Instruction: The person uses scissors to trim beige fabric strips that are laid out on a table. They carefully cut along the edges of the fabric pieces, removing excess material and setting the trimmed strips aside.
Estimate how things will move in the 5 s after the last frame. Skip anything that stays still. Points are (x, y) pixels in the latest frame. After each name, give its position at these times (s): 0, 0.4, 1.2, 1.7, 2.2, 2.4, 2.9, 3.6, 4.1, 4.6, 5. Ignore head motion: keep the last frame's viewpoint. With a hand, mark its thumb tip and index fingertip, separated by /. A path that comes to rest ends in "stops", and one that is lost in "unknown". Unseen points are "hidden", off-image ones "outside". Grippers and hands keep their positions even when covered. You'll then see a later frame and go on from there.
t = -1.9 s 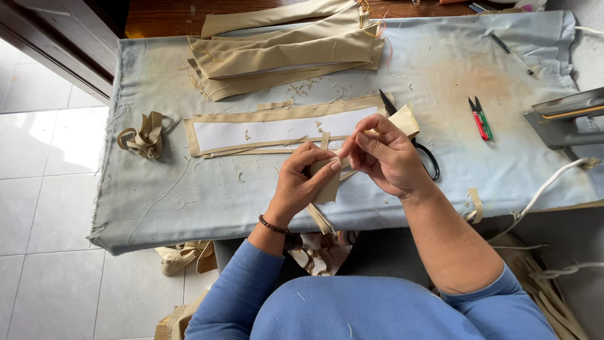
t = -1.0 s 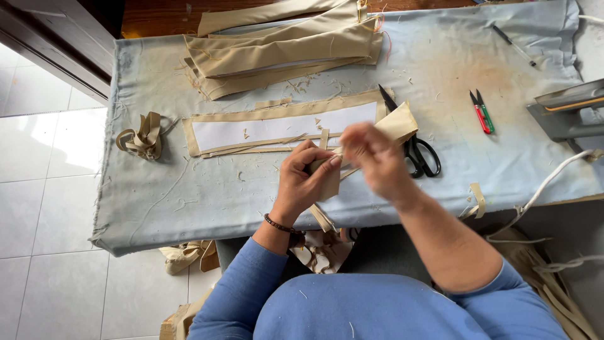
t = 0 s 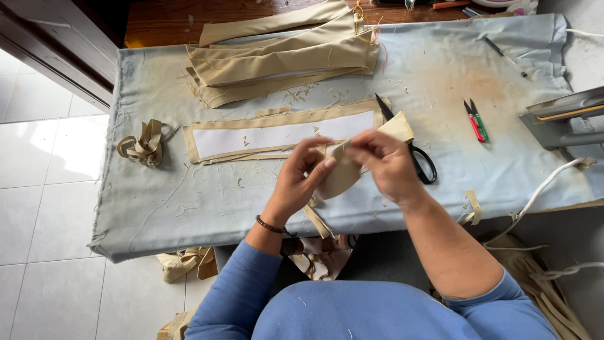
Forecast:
plain beige fabric strip: (363, 154) (395, 133) (371, 138) (308, 92) (274, 50) (269, 53) (281, 53) (286, 58) stops
large black tailor's scissors: (412, 151) (412, 151) (412, 151) (412, 151) (412, 151) (412, 151) (412, 151) (417, 135) (439, 142) (403, 195) (391, 194)
left hand: (330, 162)/(329, 138) (309, 174)/(300, 168) (268, 139)/(273, 139) (204, 93)/(211, 96) (188, 63)/(171, 47) (255, 57)/(244, 31) (254, 66)/(237, 45) (365, 126)/(358, 108) (367, 123)/(363, 107) (337, 110)/(331, 110) (338, 116)/(332, 125)
right hand: (345, 150)/(347, 144) (492, 80)/(498, 85) (478, 109)/(482, 111) (409, 59)/(415, 60) (370, 32)/(382, 18) (298, 75)/(295, 45) (326, 62)/(324, 41) (410, 175)/(420, 164) (423, 181)/(425, 172) (384, 233)/(392, 228) (373, 225)/(387, 230)

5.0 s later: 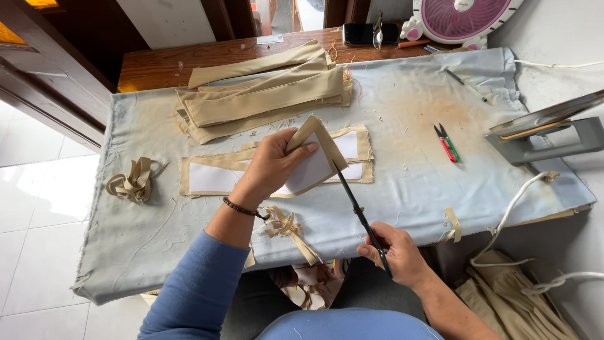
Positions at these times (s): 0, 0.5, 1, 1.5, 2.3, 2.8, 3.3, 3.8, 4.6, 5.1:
beige fabric strip with white interfacing: (272, 168) (273, 167) (273, 168) (275, 169) (276, 174) (278, 176) (277, 178) (278, 178) (282, 184) (276, 186)
large black tailor's scissors: (361, 215) (363, 210) (363, 212) (365, 209) (365, 206) (368, 202) (371, 202) (370, 201) (409, 180) (386, 188)
left hand: (315, 146)/(310, 154) (315, 144)/(309, 152) (325, 157)/(316, 151) (331, 163)/(325, 154) (335, 163)/(331, 161) (334, 155)/(334, 154) (337, 161)/(338, 162) (337, 158)/(336, 159) (334, 293)/(349, 303) unknown
right hand: (357, 248)/(372, 252) (357, 245)/(372, 251) (357, 245)/(372, 251) (355, 243)/(370, 250) (350, 235)/(365, 245) (351, 233)/(365, 241) (351, 233)/(364, 242) (352, 234)/(364, 246) (362, 209)/(374, 212) (361, 210)/(372, 210)

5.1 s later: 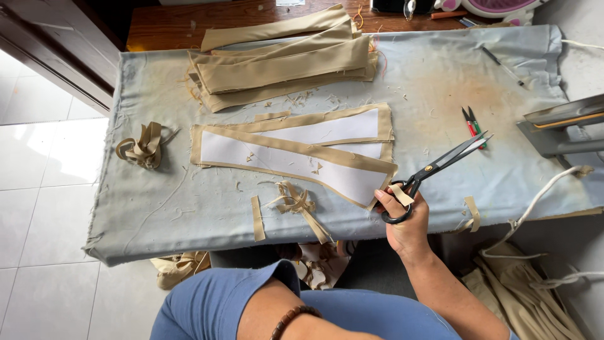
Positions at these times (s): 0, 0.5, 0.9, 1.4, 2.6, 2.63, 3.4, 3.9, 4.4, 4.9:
beige fabric strip with white interfacing: (293, 161) (295, 165) (295, 162) (294, 157) (278, 146) (278, 146) (283, 149) stops
large black tailor's scissors: (427, 171) (427, 174) (430, 179) (421, 189) (383, 229) (383, 230) (383, 222) stops
right hand: (378, 192)/(391, 193) (380, 192)/(390, 193) (378, 193)/(391, 196) (401, 224)/(398, 223) (406, 266)/(407, 266) (407, 265)/(407, 266) (390, 260)/(403, 253) (388, 250)/(399, 251) stops

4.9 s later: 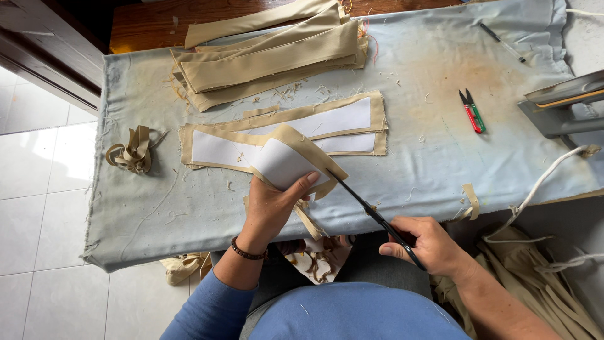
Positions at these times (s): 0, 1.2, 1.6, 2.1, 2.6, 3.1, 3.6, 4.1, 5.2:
beige fabric strip with white interfacing: (271, 150) (274, 159) (271, 158) (267, 159) (266, 163) (266, 167) (264, 169) (270, 170) (271, 176)
large black tailor's scissors: (374, 214) (365, 213) (361, 216) (356, 219) (350, 219) (348, 218) (345, 218) (344, 220) (339, 220)
left hand: (316, 178)/(303, 167) (328, 193)/(315, 187) (295, 173)/(293, 163) (303, 185)/(297, 174) (306, 192)/(300, 184) (305, 192)/(303, 180) (292, 184)/(285, 175) (303, 191)/(296, 182) (284, 179)/(277, 171)
right hand: (381, 242)/(393, 243) (370, 244)/(382, 245) (367, 251)/(390, 249) (360, 251)/(383, 249) (354, 252)/(372, 250) (353, 251)/(371, 249) (349, 257)/(370, 250) (347, 257)/(363, 252) (343, 256)/(339, 243)

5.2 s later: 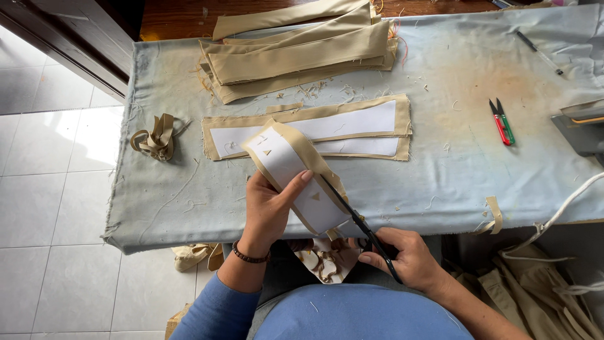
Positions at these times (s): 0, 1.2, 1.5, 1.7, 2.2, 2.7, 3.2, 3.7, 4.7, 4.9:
beige fabric strip with white interfacing: (295, 173) (302, 171) (300, 171) (287, 164) (294, 160) (299, 162) (297, 161) (299, 135) (309, 133) (305, 134)
large black tailor's scissors: (359, 222) (358, 219) (356, 218) (355, 219) (357, 218) (354, 214) (352, 211) (388, 201) (367, 176) (362, 176)
left hand: (308, 176)/(301, 168) (329, 192)/(319, 189) (331, 195)/(321, 186) (305, 183)/(298, 158) (318, 178)/(306, 173) (323, 180)/(311, 174) (322, 179)/(309, 178) (322, 163)/(323, 141) (330, 130)/(325, 126) (326, 132)/(322, 128)
right hand: (360, 258)/(357, 245) (354, 253)/(364, 251) (353, 249)/(362, 251) (354, 253)/(366, 252) (353, 253)/(376, 251) (350, 252)/(373, 250) (349, 246)/(368, 248) (383, 240)/(406, 235) (362, 212)/(389, 215) (358, 211)/(384, 214)

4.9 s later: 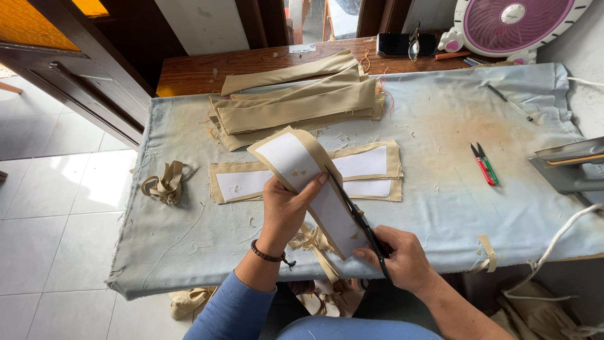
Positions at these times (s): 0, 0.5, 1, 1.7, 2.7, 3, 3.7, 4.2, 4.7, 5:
beige fabric strip with white interfacing: (305, 181) (308, 189) (311, 190) (303, 180) (311, 190) (316, 196) (314, 196) (319, 206) (326, 208) (328, 210)
left hand: (324, 179)/(320, 175) (327, 186)/(324, 179) (332, 192)/(326, 184) (314, 168)/(307, 179) (323, 183)/(319, 184) (330, 189)/(327, 186) (306, 164)/(306, 163) (320, 166)/(317, 164) (325, 169)/(323, 165) (327, 172)/(325, 168)
right hand: (356, 252)/(382, 254) (352, 250)/(376, 254) (349, 247)/(368, 252) (347, 247)/(373, 249) (343, 248)/(361, 251) (341, 251)/(361, 253) (343, 246)/(359, 251) (338, 245)/(362, 251) (336, 244)/(363, 250) (337, 239)/(363, 250)

